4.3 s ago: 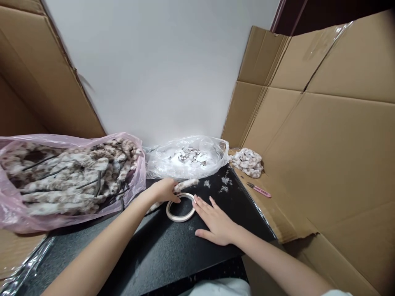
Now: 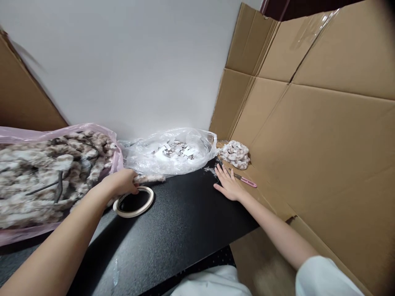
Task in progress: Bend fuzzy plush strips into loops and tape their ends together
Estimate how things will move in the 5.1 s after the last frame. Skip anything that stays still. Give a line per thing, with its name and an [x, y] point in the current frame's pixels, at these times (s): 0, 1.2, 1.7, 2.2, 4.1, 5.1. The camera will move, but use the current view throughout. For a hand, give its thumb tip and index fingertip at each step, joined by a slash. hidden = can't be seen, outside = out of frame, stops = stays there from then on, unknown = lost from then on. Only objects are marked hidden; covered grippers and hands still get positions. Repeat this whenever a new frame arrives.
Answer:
fuzzy white and brown plush strip: [145, 178] [139, 170] [169, 208] [176, 210] [176, 209] [178, 213]
left hand: [134, 191]/[133, 187] [151, 173]/[145, 178] [169, 171]/[168, 176] [166, 164]/[168, 164] [183, 168]/[181, 167] [181, 177]/[181, 172]
right hand: [213, 184]/[214, 168] [199, 183]/[196, 171] [191, 165]/[187, 171] [196, 166]/[192, 171] [188, 168]/[189, 177] [185, 175]/[190, 183]

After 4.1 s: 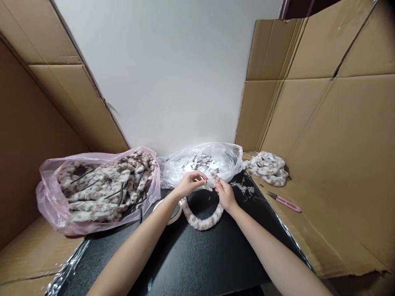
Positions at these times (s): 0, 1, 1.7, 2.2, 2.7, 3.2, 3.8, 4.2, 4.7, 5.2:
left hand: [208, 182]/[206, 181] [206, 192]/[207, 185] [206, 186]/[207, 178] [207, 191]/[208, 189] [202, 182]/[205, 184] [203, 187]/[204, 197] [205, 189]/[203, 198] [207, 191]/[204, 200] [207, 188]/[204, 199] [205, 191]/[205, 196]
right hand: [214, 182]/[215, 191] [211, 189]/[216, 198] [208, 189]/[211, 199] [207, 189]/[206, 197] [205, 189]/[207, 194] [203, 195]/[201, 195] [204, 196]/[207, 192] [205, 197]/[206, 192] [206, 192]/[207, 197] [207, 189]/[208, 194]

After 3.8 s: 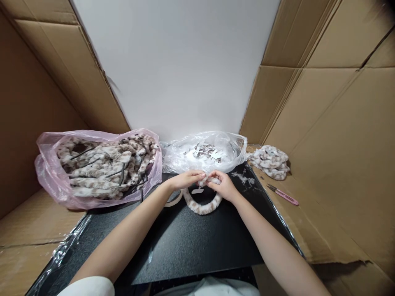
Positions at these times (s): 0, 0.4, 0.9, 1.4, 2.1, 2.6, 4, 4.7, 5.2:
white tape roll: [171, 196] [171, 196] [171, 196] [171, 196] [171, 196] [171, 196] [171, 196] [166, 197] [186, 198]
fuzzy white and brown plush strip: [202, 210] [203, 209] [203, 208] [203, 208] [205, 205] [187, 202] [189, 199] [202, 186] [208, 180]
left hand: [207, 176]/[204, 185] [209, 178]/[205, 187] [209, 175]/[204, 186] [207, 178]/[206, 183] [205, 178]/[201, 181] [175, 172]/[174, 171] [170, 164]/[169, 164] [180, 160]/[188, 155] [188, 172]/[194, 178]
right hand: [206, 183]/[208, 179] [206, 184]/[207, 179] [207, 179]/[208, 184] [209, 176]/[209, 181] [212, 173]/[211, 177] [187, 212]/[182, 191] [228, 203]/[223, 186] [168, 209]/[167, 207] [199, 187]/[195, 194]

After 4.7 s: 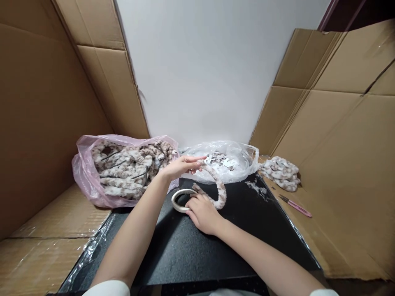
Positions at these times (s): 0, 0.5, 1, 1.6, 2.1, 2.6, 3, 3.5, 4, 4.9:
white tape roll: [185, 201] [209, 201] [225, 187] [221, 190] [225, 189] [231, 184] [228, 185] [224, 186] [217, 188] [209, 197]
fuzzy white and brown plush strip: [221, 191] [227, 186] [216, 202] [234, 175] [233, 175] [227, 177] [228, 178] [227, 178] [231, 179] [231, 186]
left hand: [202, 165]/[207, 161] [210, 177]/[214, 183] [222, 192]/[227, 195] [226, 183]/[222, 190] [223, 173]/[223, 183] [220, 195]/[223, 187] [224, 196]/[226, 190] [221, 199]/[217, 197] [213, 199]/[206, 196] [215, 210]/[205, 204]
right hand: [187, 212]/[186, 210] [221, 192]/[216, 198] [234, 178]/[232, 185] [209, 208]/[231, 172] [223, 197]/[226, 178] [248, 178]/[220, 180] [243, 180]/[218, 181] [237, 184]/[238, 179] [220, 188]/[223, 187] [216, 199]/[216, 190]

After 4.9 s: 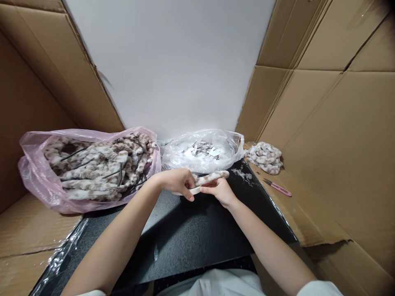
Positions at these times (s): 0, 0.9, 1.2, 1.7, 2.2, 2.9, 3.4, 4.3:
left hand: [197, 203]/[188, 198] [194, 201]/[185, 194] [194, 203]/[183, 197] [193, 200]/[184, 198] [192, 201]/[185, 199] [195, 194]/[186, 193] [196, 194]/[189, 194] [195, 200]/[187, 199]

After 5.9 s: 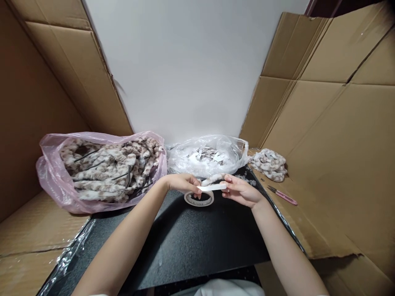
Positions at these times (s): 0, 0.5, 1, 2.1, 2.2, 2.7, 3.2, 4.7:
white tape roll: [199, 197] [203, 193] [209, 198] [214, 195] [213, 195] [211, 192] [208, 188] [188, 205]
fuzzy white and brown plush strip: [216, 178] [225, 180] [226, 182] [231, 180] [230, 180] [231, 183] [230, 182] [218, 187]
short piece of white tape: [212, 187] [224, 197] [233, 209] [224, 210] [223, 210] [222, 219] [222, 230] [228, 201]
left hand: [203, 195]/[199, 200] [209, 200]/[205, 200] [212, 207]/[210, 205] [220, 194]/[212, 201] [219, 195]/[212, 202] [221, 200]/[212, 205] [217, 182]/[206, 187] [198, 194]/[199, 200]
right hand: [227, 185]/[231, 183] [240, 200]/[245, 197] [246, 211]/[248, 208] [222, 197]/[222, 201] [221, 199]/[221, 202] [222, 208]/[219, 208] [222, 221]/[223, 231] [227, 193]/[216, 198]

